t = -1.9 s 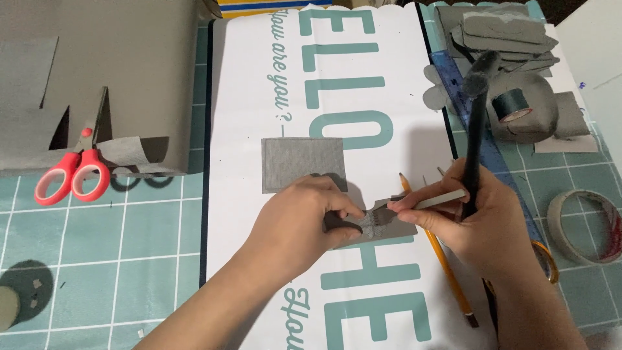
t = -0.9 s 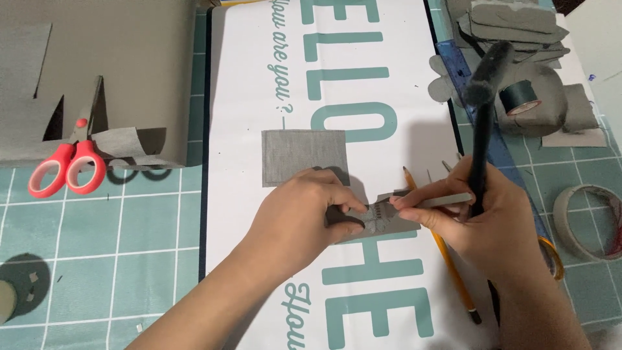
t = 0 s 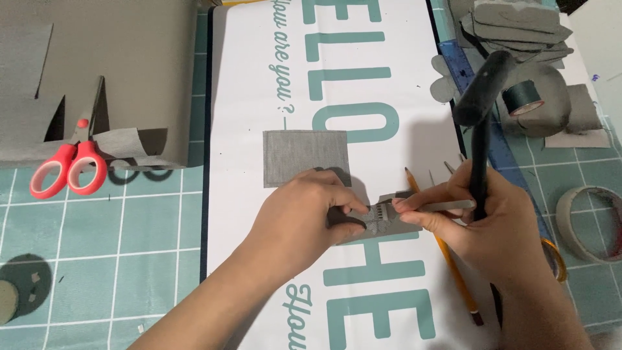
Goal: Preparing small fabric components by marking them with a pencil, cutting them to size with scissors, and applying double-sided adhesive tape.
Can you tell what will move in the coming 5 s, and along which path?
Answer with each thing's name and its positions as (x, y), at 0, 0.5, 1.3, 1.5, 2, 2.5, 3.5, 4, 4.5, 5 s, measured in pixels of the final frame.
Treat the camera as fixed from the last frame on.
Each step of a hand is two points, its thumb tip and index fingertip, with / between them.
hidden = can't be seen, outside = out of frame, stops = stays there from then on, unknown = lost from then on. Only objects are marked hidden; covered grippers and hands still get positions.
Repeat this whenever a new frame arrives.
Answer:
small black hammer: (481, 128) (477, 130) (417, 136) (427, 132) (464, 125) (457, 124) (461, 119) (463, 118) (442, 133) (425, 132)
grey fabric strip with clover applique: (378, 221) (378, 221) (387, 234) (387, 234) (381, 230) (379, 227) (380, 227) (380, 227) (382, 229) (452, 293)
left hand: (358, 232)/(365, 214) (358, 230)/(365, 213) (409, 215)/(415, 206) (393, 214)/(397, 208) (371, 237)/(375, 221) (369, 235)/(371, 218) (369, 236)/(373, 217) (367, 235)/(371, 216) (369, 234)/(372, 219) (455, 244)/(461, 207)
right hand: (405, 213)/(432, 212) (405, 211)/(418, 206) (401, 212)/(425, 210) (403, 212)/(420, 216) (406, 211)/(424, 208) (404, 210)/(419, 207) (405, 209)/(413, 205) (405, 208)/(412, 203) (401, 212)/(407, 204) (419, 214)/(434, 204)

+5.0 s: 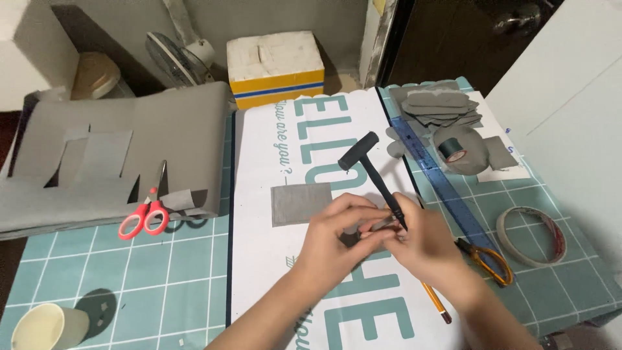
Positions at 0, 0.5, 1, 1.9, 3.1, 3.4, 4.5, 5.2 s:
small black hammer: (374, 176) (408, 170) (415, 226) (417, 223) (456, 209) (469, 219) (464, 218) (451, 220)
left hand: (388, 235)/(389, 213) (386, 227)/(381, 212) (378, 229)/(381, 218) (376, 230)/(378, 222) (377, 232)/(380, 223) stops
right hand: (379, 231)/(389, 223) (402, 235)/(424, 224) (460, 273)/(440, 224) (467, 274)/(448, 226) (487, 291)/(450, 226) (495, 285)/(492, 232) (493, 292)/(462, 237) (473, 279)/(460, 229)

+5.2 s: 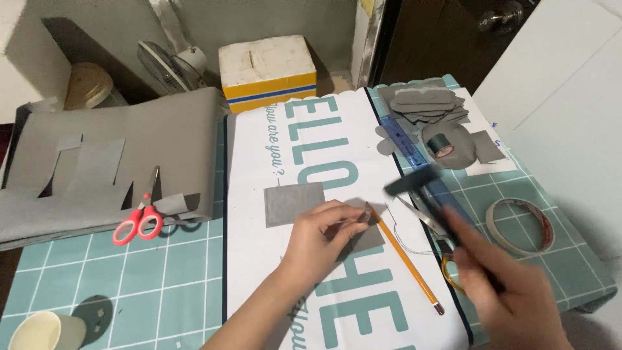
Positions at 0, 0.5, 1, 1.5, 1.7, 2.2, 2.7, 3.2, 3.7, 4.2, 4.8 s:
small black hammer: (433, 208) (397, 171) (442, 182) (467, 176) (477, 180) (475, 183) (478, 181) (565, 66) (489, 104) (454, 152) (454, 152)
metal pronged stitching chisel: (363, 216) (372, 223) (380, 227) (389, 225) (389, 227) (406, 221) (403, 224) (489, 140) (464, 152) hidden hidden
grey fabric strip with clover applique: (361, 238) (361, 238) (341, 224) (351, 222) (350, 223) (351, 223) (349, 221) (357, 201) (354, 200) (341, 182) (348, 169)
left hand: (364, 226)/(365, 215) (336, 214)/(347, 204) (346, 237)/(346, 233) (354, 234)/(357, 234) (354, 234)/(358, 234) (353, 233)/(357, 233) (356, 232)/(356, 233) (349, 216)/(350, 226) (349, 214)/(350, 224) (334, 208)/(338, 199) (351, 213)/(351, 203)
right hand: (456, 263)/(442, 216) (366, 219)/(391, 221) (382, 224)/(408, 222) (401, 220)/(434, 221) (403, 222)/(436, 225) (412, 223)/(442, 218) (415, 221)/(448, 225) (487, 131)/(523, 115) (458, 150)/(481, 151) (455, 193)/(471, 168) (402, 217)/(403, 220)

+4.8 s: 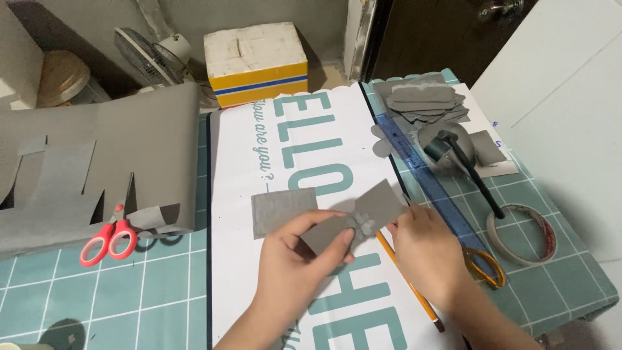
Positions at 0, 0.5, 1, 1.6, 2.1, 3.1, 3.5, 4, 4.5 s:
grey fabric strip with clover applique: (356, 223) (365, 235) (360, 232) (361, 236) (367, 244) (389, 249) (351, 227) (350, 249) (347, 231)
sewing needle with dark thread: hidden hidden (377, 251) (374, 256) (371, 254) (379, 281) hidden hidden hidden
left hand: (349, 234)/(350, 222) (361, 253)/(359, 237) (350, 247)/(352, 237) (355, 253)/(356, 233) (355, 252)/(356, 241) (358, 303)/(374, 265) (343, 235)/(342, 218) (352, 247)/(346, 235) (348, 236)/(346, 224)
right hand: (402, 226)/(402, 229) (470, 220)/(471, 222) (400, 265)/(389, 272) (392, 264)/(390, 280) (394, 265)/(400, 282) (397, 273)/(413, 292) (472, 224)/(467, 237) (440, 201)/(442, 203) (368, 235)/(367, 239)

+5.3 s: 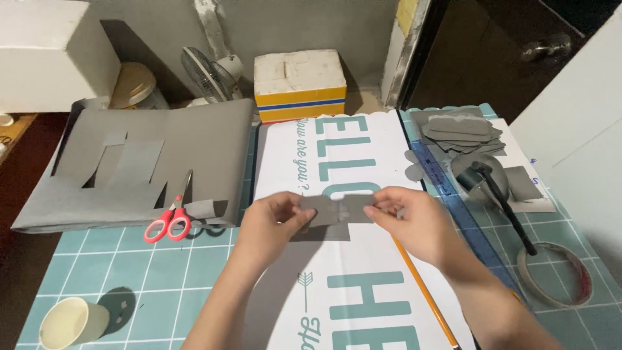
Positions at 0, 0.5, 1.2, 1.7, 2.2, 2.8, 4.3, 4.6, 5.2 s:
grey fabric strip with clover applique: (337, 210) (318, 224) (322, 213) (327, 200) (329, 199) (336, 201) (266, 257) (269, 252) (269, 252)
grey fabric rectangle: (321, 231) (317, 208) (321, 198) (321, 179) (323, 178) (333, 181) (342, 248) stops
roll of white double-sided tape: (554, 275) (554, 275) (554, 275) (554, 275) (554, 275) (554, 275) hidden (509, 325) (383, 264)
left hand: (308, 220)/(303, 212) (292, 231)/(283, 211) (307, 217)/(302, 205) (301, 204)/(297, 192) (303, 204)/(299, 190) (315, 219)/(308, 188) (240, 263)/(230, 249) (340, 283)/(356, 267) (381, 308)/(382, 311)
right hand: (373, 216)/(370, 207) (345, 232)/(350, 210) (347, 223)/(359, 196) (361, 201)/(354, 203) (364, 200)/(356, 204) (367, 203)/(367, 203) unknown

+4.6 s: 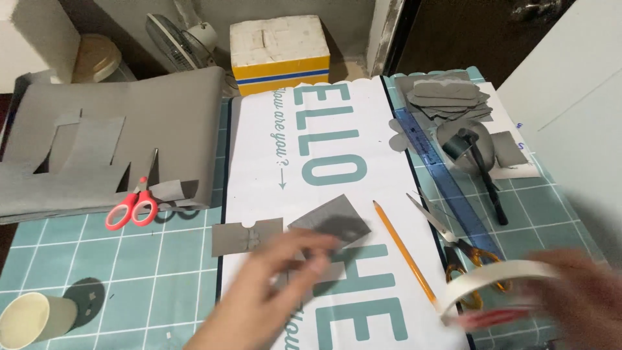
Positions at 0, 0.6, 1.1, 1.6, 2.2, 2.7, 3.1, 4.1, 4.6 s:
roll of white double-sided tape: (498, 294) (368, 240) (379, 255) (367, 241) (351, 240) (342, 246) (342, 242) (363, 273) (359, 269)
left hand: (323, 263)/(341, 245) (367, 287)/(369, 289) (363, 290)/(371, 288) (363, 305)/(371, 255) (345, 266)/(365, 279) (367, 288)/(381, 248) (368, 284)/(382, 266) (383, 322)/(399, 299) (384, 313)/(392, 292)
right hand: (522, 273)/(509, 275) (400, 279)/(412, 229) (420, 268)/(407, 267) (374, 303)/(374, 293) (361, 280)/(371, 294) (370, 300)/(368, 274) (392, 276)/(401, 254) (398, 294)/(406, 282) (399, 291)/(409, 283)

